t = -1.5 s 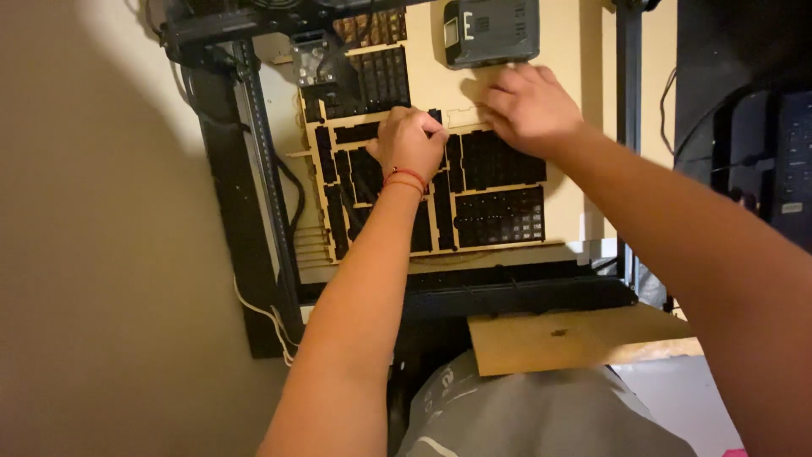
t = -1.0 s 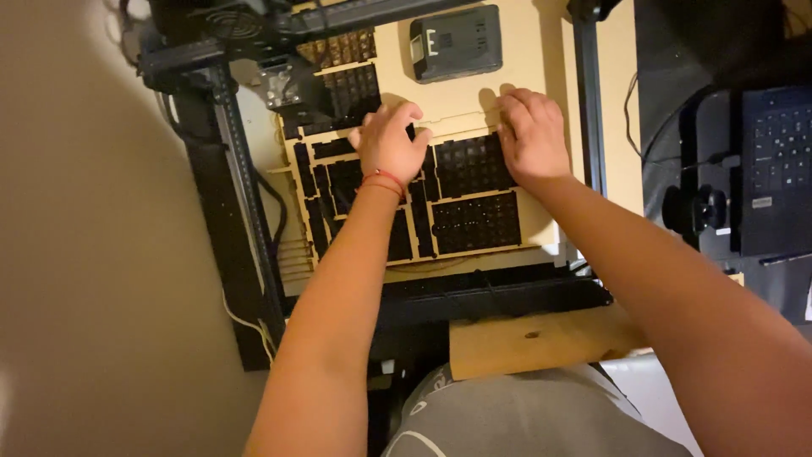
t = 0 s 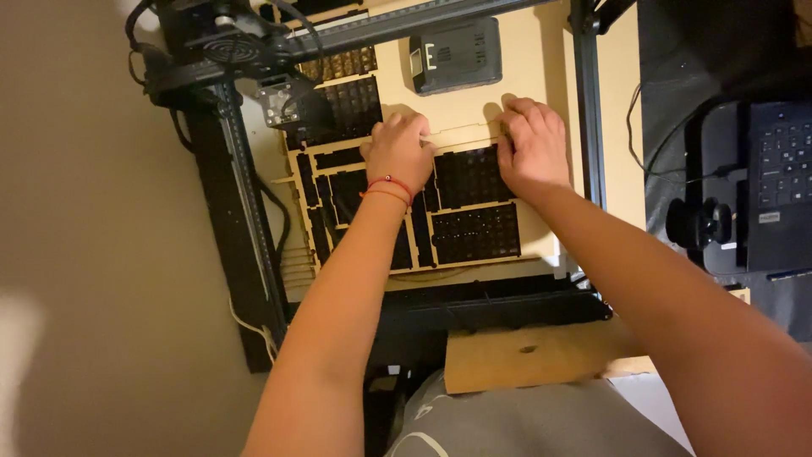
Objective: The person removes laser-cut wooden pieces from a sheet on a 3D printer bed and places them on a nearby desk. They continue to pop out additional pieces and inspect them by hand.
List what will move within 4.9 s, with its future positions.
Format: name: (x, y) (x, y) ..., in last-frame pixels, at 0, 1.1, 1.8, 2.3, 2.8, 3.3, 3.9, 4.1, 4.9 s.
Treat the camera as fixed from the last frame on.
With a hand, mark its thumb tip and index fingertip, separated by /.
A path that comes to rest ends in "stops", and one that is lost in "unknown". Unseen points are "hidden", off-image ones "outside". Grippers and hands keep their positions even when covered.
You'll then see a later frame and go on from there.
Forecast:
left hand: (430, 147)/(423, 140) (412, 156)/(410, 161) (416, 162)/(416, 156) (414, 163)/(415, 159) (418, 148)/(414, 126) (422, 151)/(420, 126) (420, 144)/(420, 127) (417, 142)/(420, 125) (414, 164)/(422, 147)
right hand: (498, 137)/(500, 119) (455, 185)/(451, 161) (436, 165)/(445, 152) (447, 161)/(447, 151) (447, 162)/(447, 152) (446, 167)/(449, 152) (450, 165)/(448, 149) (456, 161)/(454, 151) (519, 142)/(516, 130)

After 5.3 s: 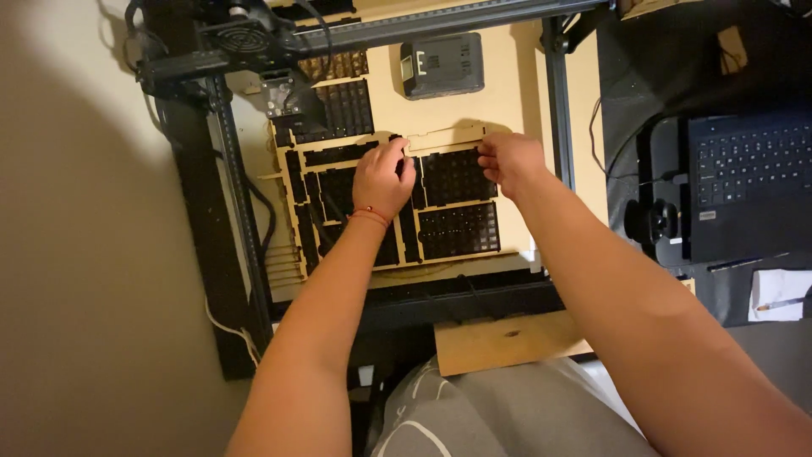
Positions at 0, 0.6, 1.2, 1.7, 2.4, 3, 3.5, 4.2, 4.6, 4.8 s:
narrow notched laser-cut wooden strip: (447, 136) (446, 139) (447, 140) (448, 141) (451, 124) (628, 251) (682, 436) outside outside outside
left hand: (408, 160)/(406, 145) (407, 165)/(406, 153) (411, 162)/(399, 135) (413, 157)/(403, 134) (413, 159)/(401, 130) (467, 200)/(449, 151) outside outside outside outside
right hand: (490, 140)/(487, 141) (483, 138)/(493, 134) (486, 130)/(489, 129) (488, 128)/(485, 128) (498, 114)/(498, 106) (677, 277)/(680, 297) outside/(674, 442) outside outside outside

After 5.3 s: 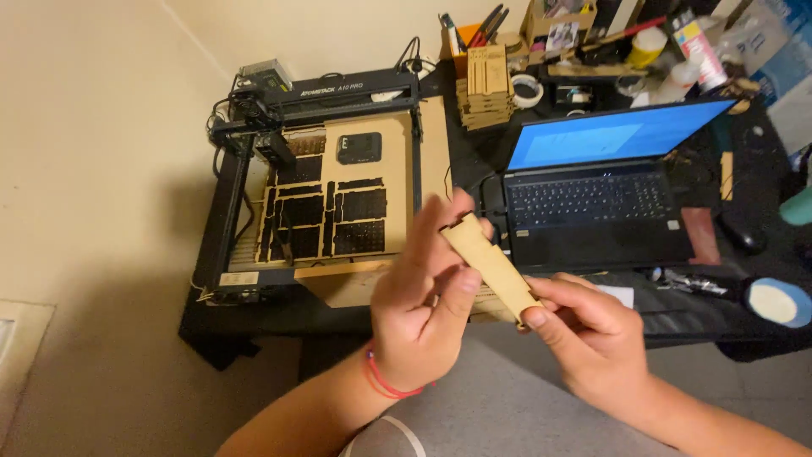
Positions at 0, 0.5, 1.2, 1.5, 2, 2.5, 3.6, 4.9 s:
narrow notched laser-cut wooden strip: (492, 268) (467, 261) (506, 241) (497, 230) (443, 226) (406, 205) (267, 203) (329, 227)
left hand: (476, 277)/(435, 204) (425, 242)/(424, 244) (497, 283)/(500, 280) (487, 279)/(483, 280) (424, 211)/(451, 216) (380, 209)/(437, 176) (251, 204)/(287, 194) (282, 212)/(294, 208)
right hand: (531, 315)/(523, 281) (513, 314)/(501, 281) (527, 305)/(513, 282) (520, 300)/(506, 272) (464, 278)/(464, 257) (445, 254)/(435, 234) (287, 242)/(272, 228) (379, 241)/(372, 245)

